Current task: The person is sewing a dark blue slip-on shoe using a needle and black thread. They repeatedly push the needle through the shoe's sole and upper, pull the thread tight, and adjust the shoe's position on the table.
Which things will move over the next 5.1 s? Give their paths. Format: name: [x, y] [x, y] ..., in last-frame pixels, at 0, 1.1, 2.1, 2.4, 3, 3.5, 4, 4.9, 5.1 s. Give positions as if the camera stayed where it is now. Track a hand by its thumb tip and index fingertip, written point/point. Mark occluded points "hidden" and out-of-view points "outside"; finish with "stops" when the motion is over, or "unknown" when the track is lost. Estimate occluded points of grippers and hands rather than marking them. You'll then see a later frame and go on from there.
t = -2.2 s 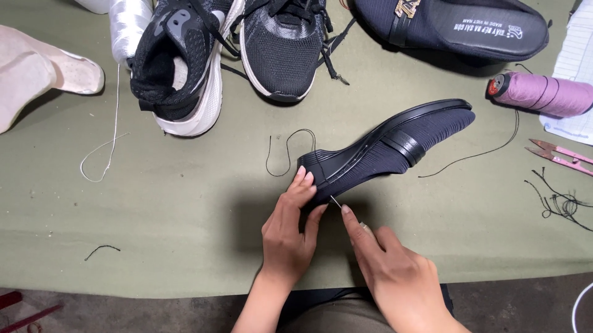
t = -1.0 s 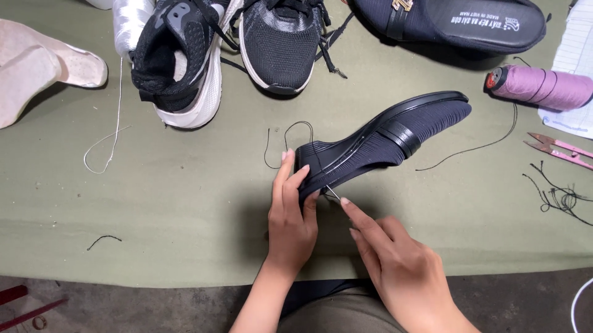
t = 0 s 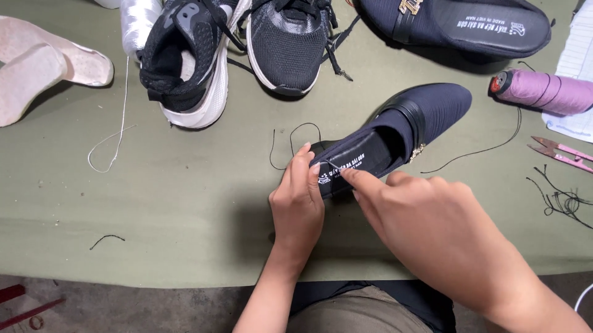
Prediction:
dark blue slip-on shoe: [389, 137] [399, 157] [397, 153] [397, 154] [398, 148] [399, 142] [402, 143] [399, 139] [397, 142]
wooden-handled sewing awl: [350, 176] [367, 214] [367, 216] [369, 219] [368, 230] [369, 218] [378, 220] [375, 213] [368, 221]
left hand: [312, 167]/[312, 158] [328, 198]/[328, 185] [323, 192]/[328, 186] [329, 196]/[329, 188] [328, 193]/[331, 189] [332, 193]/[332, 187] [329, 192]/[325, 173] [319, 189]/[324, 173] [319, 187]/[323, 172]
right hand: [372, 196]/[358, 183] [382, 238]/[364, 209] [379, 241]/[364, 211] [376, 238]/[363, 213] [386, 237]/[357, 210] [372, 234]/[363, 211] [377, 226]/[360, 198] [388, 215]/[352, 194] [367, 229]/[352, 199]

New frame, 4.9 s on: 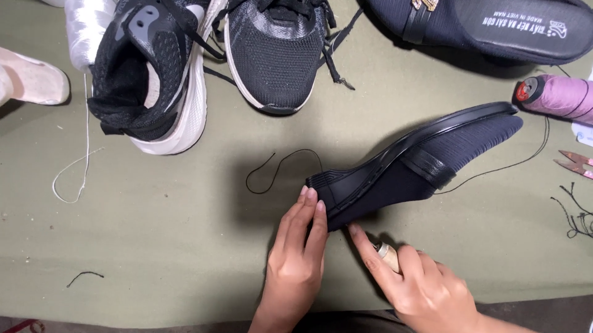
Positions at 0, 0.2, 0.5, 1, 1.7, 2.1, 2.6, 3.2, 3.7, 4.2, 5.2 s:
dark blue slip-on shoe: [410, 167] [407, 170] [406, 163] [401, 159] [401, 156] [400, 155] [399, 155] [399, 156] [407, 179] [393, 168] [412, 172]
wooden-handled sewing awl: [382, 250] [373, 255] [382, 245] [373, 252] [373, 248] [372, 248] [358, 236] [349, 238] [376, 251] [354, 242] [371, 257]
left hand: [317, 224]/[322, 205] [316, 222]/[321, 205] [316, 221]/[321, 205] [316, 219]/[320, 202] [315, 216]/[319, 202] [315, 217]/[318, 201] [315, 213]/[314, 200] [309, 214]/[307, 196] [346, 249]/[312, 191] [301, 208]/[304, 175] [321, 215]/[322, 182]
right hand: [397, 252]/[354, 226] [372, 263]/[354, 229] [380, 254]/[354, 229] [369, 257]/[350, 225] [365, 253]/[355, 251] [364, 251]/[357, 247] [358, 244]/[355, 234] [347, 250]/[346, 232] [375, 258]/[361, 252] [352, 258]/[351, 238] [372, 256]/[355, 267]

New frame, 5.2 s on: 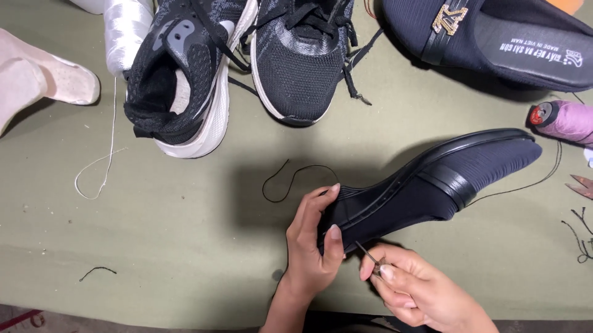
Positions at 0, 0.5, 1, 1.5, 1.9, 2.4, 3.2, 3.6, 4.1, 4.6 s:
dark blue slip-on shoe: [426, 187] [431, 183] [427, 182] [440, 184] [436, 187] [433, 186] [439, 185] [441, 184] [439, 190] [444, 189]
wooden-handled sewing awl: [380, 268] [377, 266] [379, 272] [375, 269] [376, 266] [374, 262] [379, 270] [381, 265] [378, 263] [379, 256]
left hand: [334, 224]/[336, 191] [338, 228]/[339, 194] [336, 228]/[336, 194] [336, 232]/[341, 197] [341, 231]/[343, 199] [342, 231]/[344, 198] [341, 229]/[346, 197] [345, 228]/[349, 196] [351, 231]/[351, 196] [355, 232]/[355, 196]
right hand: [381, 268]/[363, 277] [374, 271]/[372, 253] [370, 271]/[358, 257] [377, 271]/[359, 276] [371, 273]/[365, 260] [367, 267]/[368, 255] [381, 266]/[363, 276] [372, 271]/[368, 266] [372, 269]/[370, 259] [374, 264]/[368, 257]

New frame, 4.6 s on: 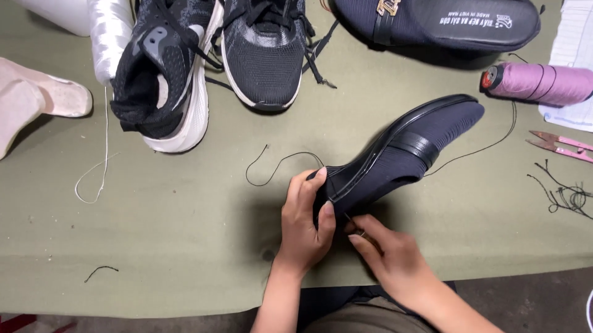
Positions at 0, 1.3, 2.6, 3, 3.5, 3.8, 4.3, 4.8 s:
dark blue slip-on shoe: [400, 155] [391, 160] [391, 156] [392, 159] [391, 160] [392, 159] [395, 164] [410, 175]
wooden-handled sewing awl: [359, 232] [372, 238] [370, 233] [367, 237] [365, 239] [364, 238] [362, 240] [365, 243]
black sewing thread: [281, 161] [268, 183] [273, 179] [276, 183] [275, 189] [274, 193] [275, 185] [277, 186]
left hand: [327, 205]/[325, 174] [317, 195]/[320, 198] [317, 208]/[317, 214] [322, 218]/[325, 214] [339, 224]/[328, 217] [337, 221]/[331, 222] [334, 219]/[330, 223] [339, 219]/[334, 220]
right hand: [354, 240]/[349, 235] [372, 246]/[384, 244] [372, 244]/[377, 234] [371, 246]/[371, 244] [371, 246]/[363, 247] [371, 234]/[359, 244] [359, 247]/[367, 244] [365, 249]/[364, 243]

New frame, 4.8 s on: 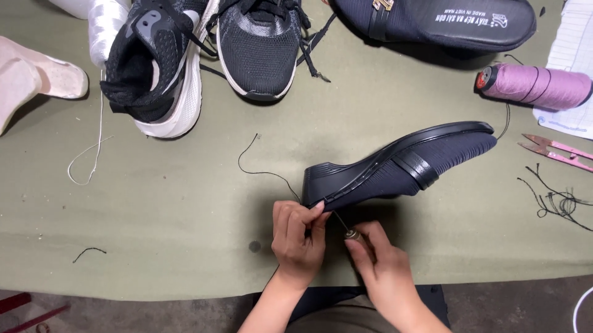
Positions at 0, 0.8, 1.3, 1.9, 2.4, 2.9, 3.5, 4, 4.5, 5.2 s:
dark blue slip-on shoe: [398, 168] [406, 178] [412, 176] [387, 121] [400, 134] [401, 135] [396, 134] [382, 132] [386, 133] [392, 136]
wooden-handled sewing awl: [353, 236] [354, 244] [360, 244] [345, 197] [351, 212] [351, 214] [369, 228] [365, 226] [370, 234] [361, 223]
left hand: [325, 209]/[321, 210] [327, 210]/[326, 212] [331, 212]/[330, 211] [315, 167]/[311, 177] [325, 176]/[318, 172] [324, 177]/[320, 169] [326, 177]/[308, 162] [322, 175]/[301, 158] [331, 173]/[308, 157] [332, 174]/[308, 157]
right hand: [352, 242]/[352, 236] [359, 242]/[356, 248] [361, 254]/[364, 249] [348, 200]/[350, 199] [349, 213]/[342, 186] [353, 215]/[342, 188] [375, 211]/[348, 190] [366, 204]/[349, 184] [370, 210]/[359, 197] [364, 203]/[356, 189]

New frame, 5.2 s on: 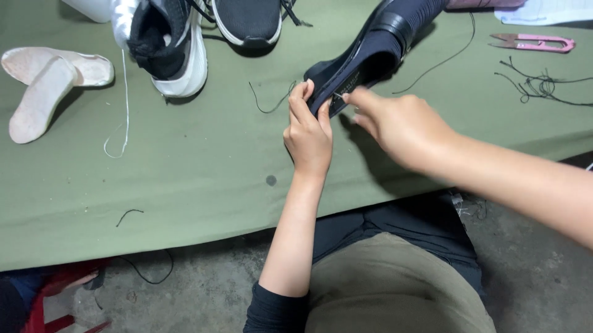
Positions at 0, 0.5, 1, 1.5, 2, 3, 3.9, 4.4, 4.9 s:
dark blue slip-on shoe: [372, 50] [370, 49] [375, 35] [375, 31] [374, 23] [374, 23] [374, 23] [374, 23] [373, 34]
wooden-handled sewing awl: [355, 105] [378, 116] [424, 83] [448, 55] stops
black sewing thread: [268, 112] [268, 112] [268, 112] [307, 113] [293, 96] [342, 94] [345, 94] [338, 113] [301, 106]
left hand: [329, 99]/[305, 84] [329, 98]/[305, 84] [334, 96]/[310, 79] [332, 111]/[314, 96] [276, 103]/[269, 93] [336, 93]/[339, 89] [339, 96]/[338, 100] [326, 92]/[325, 93] [316, 88]/[306, 95]
right hand: [359, 112]/[351, 104] [389, 117]/[366, 110] [429, 104]/[411, 88] [341, 114]/[345, 100] [360, 95]/[363, 92] [356, 83]/[354, 82] [360, 83]/[358, 81] [339, 121]/[347, 123] [339, 132]/[340, 141]

